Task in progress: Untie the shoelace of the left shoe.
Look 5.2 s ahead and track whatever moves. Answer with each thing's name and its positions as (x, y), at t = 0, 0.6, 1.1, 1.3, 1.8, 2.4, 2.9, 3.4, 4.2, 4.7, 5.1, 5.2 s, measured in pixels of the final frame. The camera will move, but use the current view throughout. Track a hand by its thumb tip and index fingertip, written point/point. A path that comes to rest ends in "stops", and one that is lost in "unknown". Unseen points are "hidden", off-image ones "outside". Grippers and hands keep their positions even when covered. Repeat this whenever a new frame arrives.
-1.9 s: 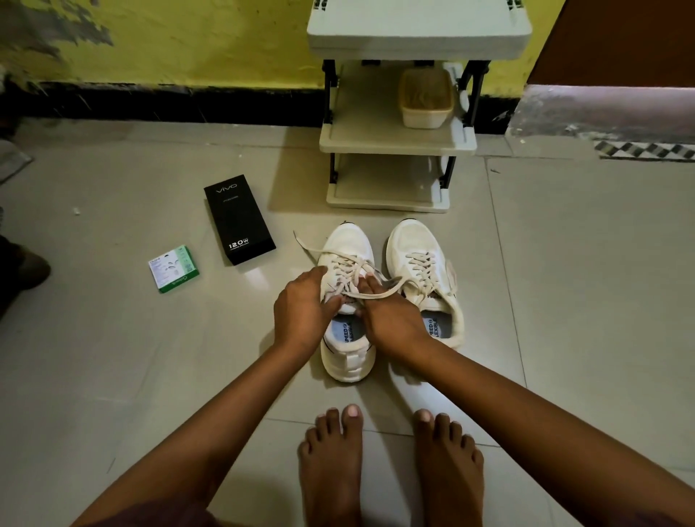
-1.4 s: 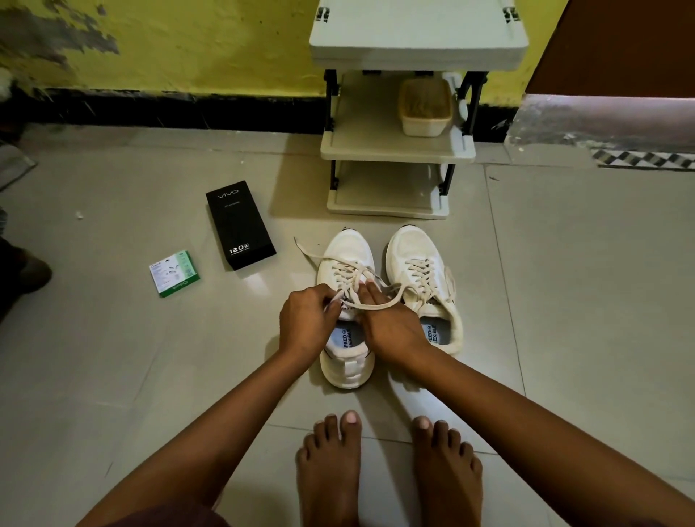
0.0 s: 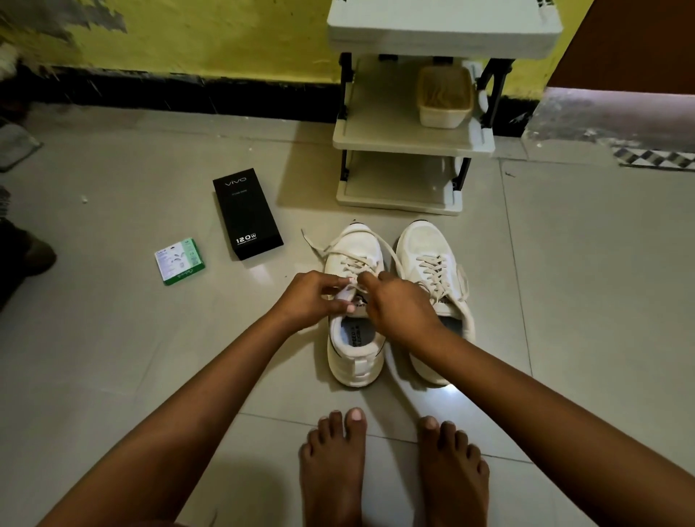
left hand: (353, 311)/(348, 280) (358, 303)/(353, 288) (355, 301)/(352, 289) (354, 304)/(350, 291) (356, 304)/(348, 289) (352, 303)/(340, 280) (353, 304)/(344, 286) (355, 301)/(349, 291) (358, 305)/(348, 285) (359, 300)/(348, 288) (357, 300)/(342, 295) (355, 300)/(343, 295)
right hand: (368, 294)/(362, 274) (357, 280)/(355, 284) (348, 285)/(348, 287) (352, 301)/(355, 280) (351, 282)/(350, 277) (343, 260)/(345, 264) (345, 284)/(352, 280) (373, 308)/(377, 298) (349, 282)/(354, 282) (352, 295)/(360, 285) (360, 299)/(353, 277) (355, 298)/(353, 283)

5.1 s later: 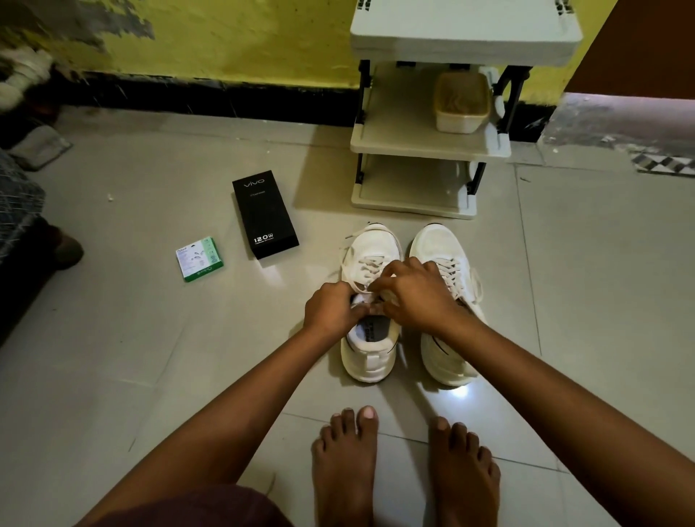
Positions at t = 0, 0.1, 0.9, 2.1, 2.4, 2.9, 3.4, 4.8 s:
left hand: (372, 300)/(356, 295) (370, 300)/(357, 295) (375, 299)/(363, 287) (358, 297)/(350, 266) (365, 289)/(368, 272) (370, 280)/(374, 275) (376, 283)/(382, 278) (368, 280)/(372, 280)
right hand: (374, 300)/(367, 278) (369, 298)/(368, 284) (372, 285)/(375, 284) (384, 305)/(387, 280) (382, 309)/(388, 271) stops

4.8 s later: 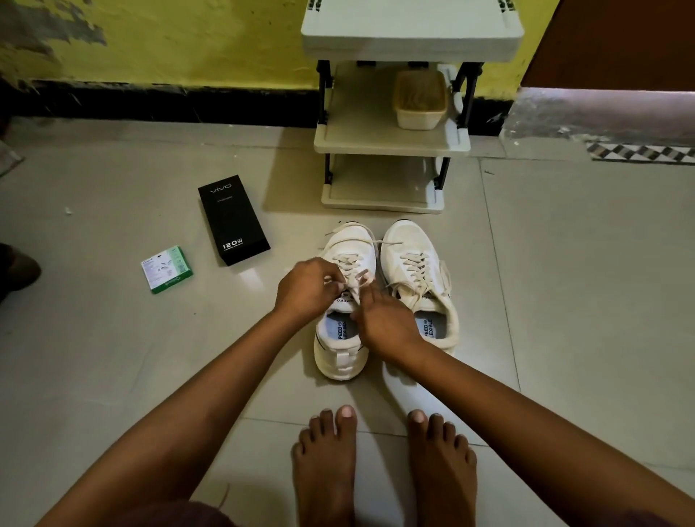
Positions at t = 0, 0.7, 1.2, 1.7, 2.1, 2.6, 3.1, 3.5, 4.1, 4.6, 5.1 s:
white shoelace: (350, 272) (361, 274) (357, 273) (357, 275) (356, 269) (356, 270) (360, 274) (359, 281) stops
left hand: (338, 279)/(342, 279) (371, 257)/(370, 260) (342, 276)/(348, 277) (336, 279)/(335, 276) (337, 286)/(347, 263) (345, 270)/(352, 265) (343, 277)/(350, 275) (333, 298)/(332, 296) (336, 291)/(338, 266) (338, 286)/(339, 277) (327, 287)/(326, 272)

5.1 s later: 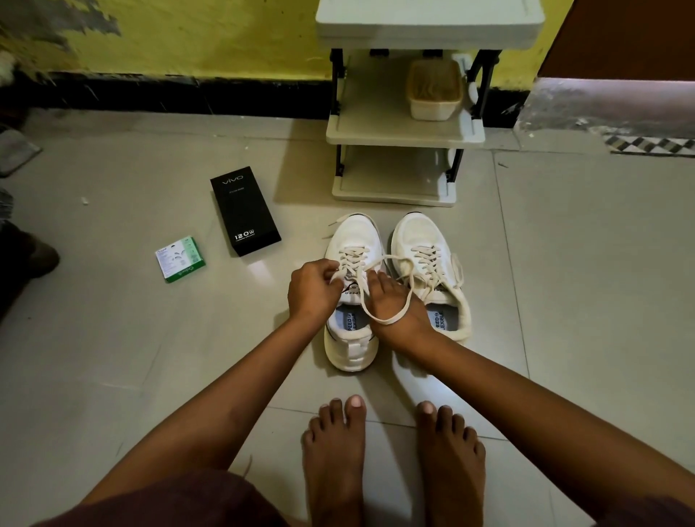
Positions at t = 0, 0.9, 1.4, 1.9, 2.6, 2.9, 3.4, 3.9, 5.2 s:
white shoelace: (365, 275) (368, 276) (366, 273) (350, 264) (350, 262) (348, 259) (352, 263) stops
left hand: (338, 279)/(337, 263) (344, 287)/(354, 267) (349, 304)/(346, 293) (336, 267)/(317, 239) (349, 308)/(345, 275) (355, 308)/(347, 280) (355, 306)/(345, 271) (357, 306)/(346, 284) (359, 306)/(342, 285)
right hand: (368, 300)/(371, 263) (365, 300)/(370, 266) (364, 301)/(369, 266) (357, 281)/(367, 268) (345, 289)/(353, 269) (347, 289)/(352, 266) (361, 274)/(363, 267) (356, 291)/(352, 277) (359, 275)/(357, 271)

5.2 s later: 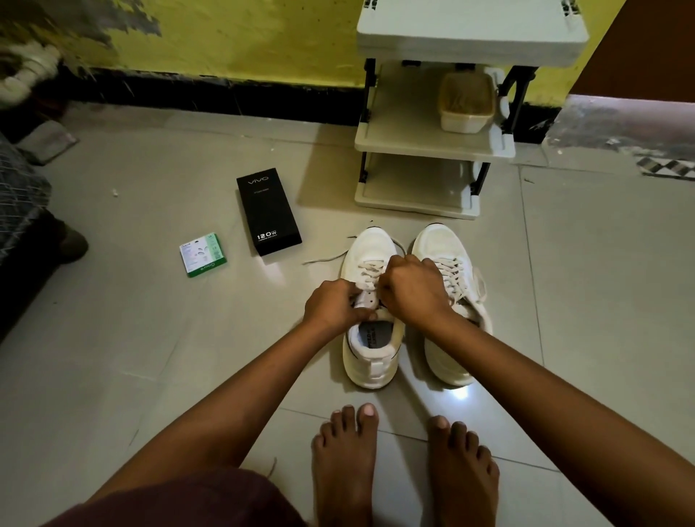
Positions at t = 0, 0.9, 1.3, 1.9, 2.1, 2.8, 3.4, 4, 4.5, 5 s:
white shoelace: (370, 273) (366, 268) (371, 269) (372, 268) (373, 267) (374, 266) (378, 266) (374, 268) (380, 241) (380, 267)
left hand: (378, 315)/(362, 292) (375, 314)/(358, 297) (378, 311)/(362, 289) (375, 307)/(362, 286) (377, 308)/(362, 285) (380, 308)/(361, 297) (377, 306)/(360, 298) (375, 304)/(361, 297) (376, 302)/(362, 301) (360, 287)/(360, 271)
right hand: (380, 283)/(378, 279) (368, 270)/(369, 273) (380, 286)/(372, 274) (382, 307)/(367, 271) (380, 281)/(377, 274) (385, 276)/(385, 274) (380, 291)/(376, 276) (383, 292)/(377, 274) (379, 206)/(372, 206) (396, 290)/(401, 287)

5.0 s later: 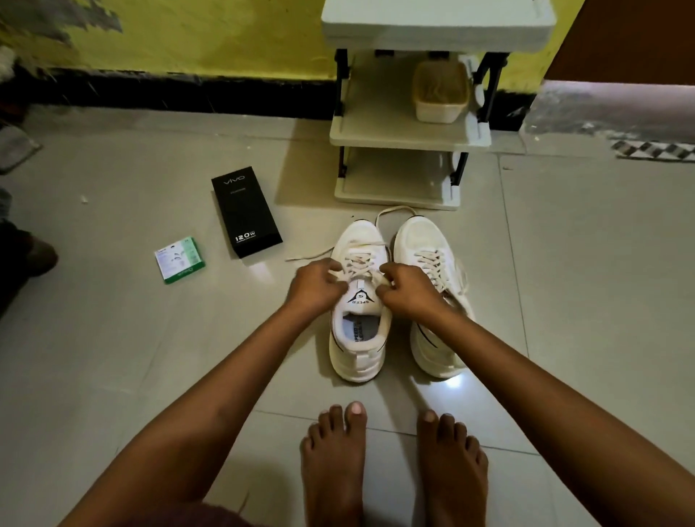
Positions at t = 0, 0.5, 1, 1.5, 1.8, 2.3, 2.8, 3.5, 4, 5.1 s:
left hand: (341, 285)/(341, 268) (340, 276)/(348, 261) (355, 274)/(355, 272) (351, 269)/(350, 265) (355, 278)/(358, 271) (355, 275)/(360, 265) (367, 262)/(361, 269) (360, 266)/(364, 248) (365, 258)/(372, 252) (369, 255)/(374, 252)
right hand: (378, 286)/(383, 282) (367, 301)/(373, 263) (369, 300)/(378, 264) (365, 301)/(381, 266) stops

